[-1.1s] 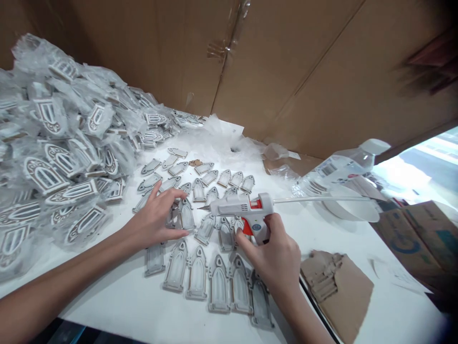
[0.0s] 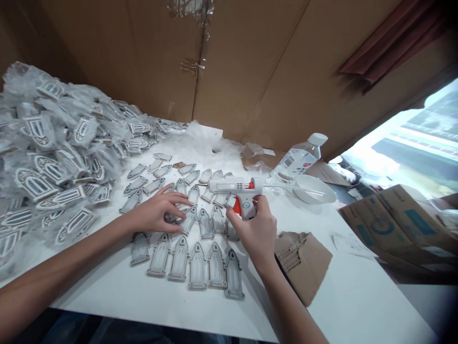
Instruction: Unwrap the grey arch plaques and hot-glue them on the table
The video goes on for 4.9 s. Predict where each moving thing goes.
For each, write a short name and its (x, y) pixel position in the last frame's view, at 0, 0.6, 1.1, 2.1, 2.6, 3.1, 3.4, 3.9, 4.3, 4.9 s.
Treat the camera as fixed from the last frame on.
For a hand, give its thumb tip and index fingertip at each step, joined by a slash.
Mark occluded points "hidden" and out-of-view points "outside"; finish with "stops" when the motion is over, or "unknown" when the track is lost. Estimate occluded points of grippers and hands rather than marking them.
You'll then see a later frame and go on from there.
white hot glue gun with red trigger: (240, 188) (239, 188) (241, 188) (242, 188) (232, 192) (228, 194) (217, 199) (206, 206) stops
grey arch plaque: (188, 221) (188, 221) (186, 221) (183, 219) (166, 212) (160, 213) (162, 220) (165, 226) stops
left hand: (181, 232)/(185, 223) (179, 233)/(189, 224) (181, 232)/(200, 215) (183, 233)/(192, 211) (163, 228)/(156, 214) (158, 226)/(155, 212) (161, 230)/(163, 201) (167, 238)/(162, 204) stops
right hand: (231, 207)/(247, 204) (230, 207)/(247, 205) (231, 207)/(247, 204) (232, 206)/(247, 205) (224, 210)/(240, 208) (219, 212)/(236, 211) (212, 218)/(227, 215) (205, 223)/(217, 217) (210, 223)/(217, 217) (206, 220)/(219, 215)

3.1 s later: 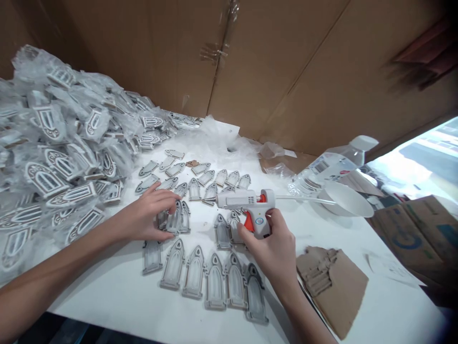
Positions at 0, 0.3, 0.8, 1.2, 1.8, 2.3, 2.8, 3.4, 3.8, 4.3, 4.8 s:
white hot glue gun with red trigger: (252, 203) (238, 208) (224, 214) (225, 213) (227, 211) (234, 209) (226, 212) (225, 214) (226, 213) (229, 212) (255, 200)
grey arch plaque: (173, 218) (176, 227) (180, 235) (181, 236) (181, 234) (177, 215) (178, 216) (178, 216) (177, 215) (177, 213) (192, 220)
left hand: (172, 233)/(168, 217) (175, 239)/(178, 207) (182, 250)/(177, 210) (183, 252)/(177, 210) (183, 251)/(179, 212) (177, 226)/(174, 203) (177, 226)/(176, 207) (178, 229)/(177, 211) (178, 227)/(176, 209) (178, 224)/(172, 204) (195, 237)/(195, 205)
right hand: (241, 223)/(261, 224) (233, 229)/(250, 227) (223, 233)/(237, 228) (228, 233)/(238, 228) (225, 231)/(240, 226) (229, 229)/(246, 225) (225, 232)/(239, 228) (229, 234)/(238, 228) (227, 232)/(240, 227) (227, 232)/(242, 226) (243, 220)/(262, 221)

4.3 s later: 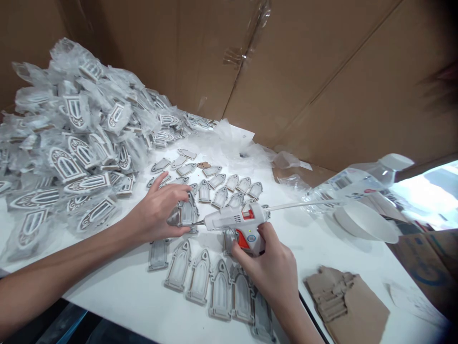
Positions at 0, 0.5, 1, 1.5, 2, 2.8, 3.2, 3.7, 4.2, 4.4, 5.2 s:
white hot glue gun with red trigger: (240, 219) (271, 210) (291, 210) (295, 212) (275, 212) (247, 216) stops
grey arch plaque: (188, 213) (203, 223) (217, 235) stops
grey arch plaque: (230, 240) (230, 240) (230, 240) (229, 236) (202, 223) (201, 229) (200, 228) (199, 222) (194, 207) stops
left hand: (188, 224)/(185, 204) (205, 240)/(207, 207) (222, 251)/(223, 224) (229, 257)/(229, 228) (203, 239)/(199, 206) (203, 247)/(196, 208) (203, 246)/(195, 210) (202, 239)/(197, 202) (197, 224)/(194, 191) (197, 225)/(193, 194) (197, 226)/(193, 202)
right hand: (238, 239)/(253, 236) (257, 229)/(276, 232) (272, 229)/(292, 232) (277, 231)/(295, 232) (266, 232)/(283, 231) (246, 237)/(259, 232) stops

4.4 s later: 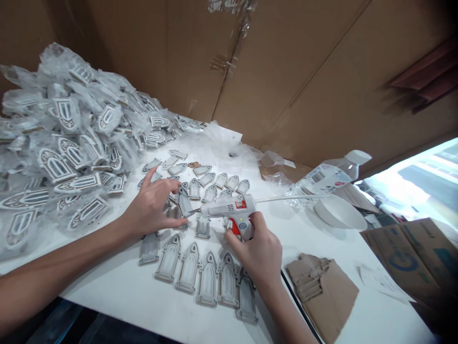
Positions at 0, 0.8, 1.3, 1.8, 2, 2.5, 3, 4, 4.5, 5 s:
white hot glue gun with red trigger: (234, 207) (234, 207) (236, 207) (260, 201) (266, 198) (274, 199) (275, 199) (234, 209) stops
grey arch plaque: (184, 203) (184, 203) (183, 199) (201, 221) (216, 230) stops
grey arch plaque: (228, 226) (228, 226) (228, 226) (228, 226) (228, 226) (228, 226) (228, 226) (194, 222) stops
left hand: (185, 218)/(182, 189) (186, 219)/(181, 197) (185, 214)/(180, 189) (200, 235)/(199, 202) (215, 246)/(216, 216) (228, 251)/(229, 221) (235, 246)/(231, 216) (195, 239)/(183, 202) stops
right hand: (232, 229)/(247, 225) (233, 229)/(245, 224) (234, 228)/(247, 223) (249, 219)/(264, 218) (255, 218)/(269, 216) (261, 217)/(276, 216) (262, 217)/(276, 216) (233, 230)/(245, 226) (233, 229)/(242, 225) (233, 227)/(245, 222)

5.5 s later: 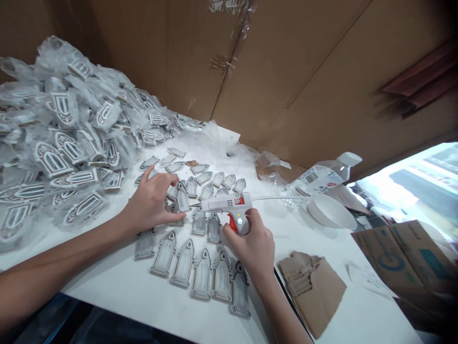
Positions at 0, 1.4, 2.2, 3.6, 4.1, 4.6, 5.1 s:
white hot glue gun with red trigger: (232, 204) (232, 204) (267, 197) (255, 200) (228, 204) stops
grey arch plaque: (182, 198) (183, 196) (226, 231) stops
grey arch plaque: (243, 239) (243, 239) (243, 239) (197, 212) (191, 216) stops
left hand: (184, 213)/(179, 184) (183, 209)/(181, 184) (231, 249)/(225, 218) (199, 229)/(189, 200) (195, 232)/(180, 202) stops
right hand: (230, 223)/(242, 220) (230, 224)/(241, 220) (255, 215)/(267, 216) (246, 217)/(258, 215) (226, 224)/(238, 220) stops

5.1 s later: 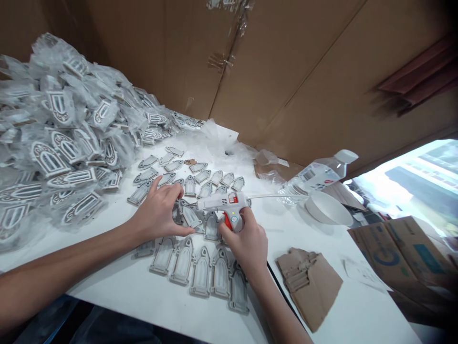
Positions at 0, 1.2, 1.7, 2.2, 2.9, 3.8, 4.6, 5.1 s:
white hot glue gun with red trigger: (227, 203) (228, 204) (228, 202) (231, 202) (256, 196) hidden (282, 194) (251, 199)
grey arch plaque: (190, 215) (185, 200) (184, 199) (183, 196) (197, 212) (243, 239) stops
grey arch plaque: hidden hidden hidden hidden hidden (247, 208) (238, 199) (192, 207)
left hand: (194, 230)/(181, 201) (185, 211)/(180, 196) (185, 212)/(180, 196) (184, 208)/(177, 192) (200, 225)/(194, 196) (240, 223)/(249, 206) (242, 214)/(233, 190) (193, 220)/(189, 190)
right hand: (225, 222)/(236, 217) (227, 222)/(238, 219) (228, 222)/(238, 219) (230, 220)/(241, 218) (246, 213)/(258, 215) unknown

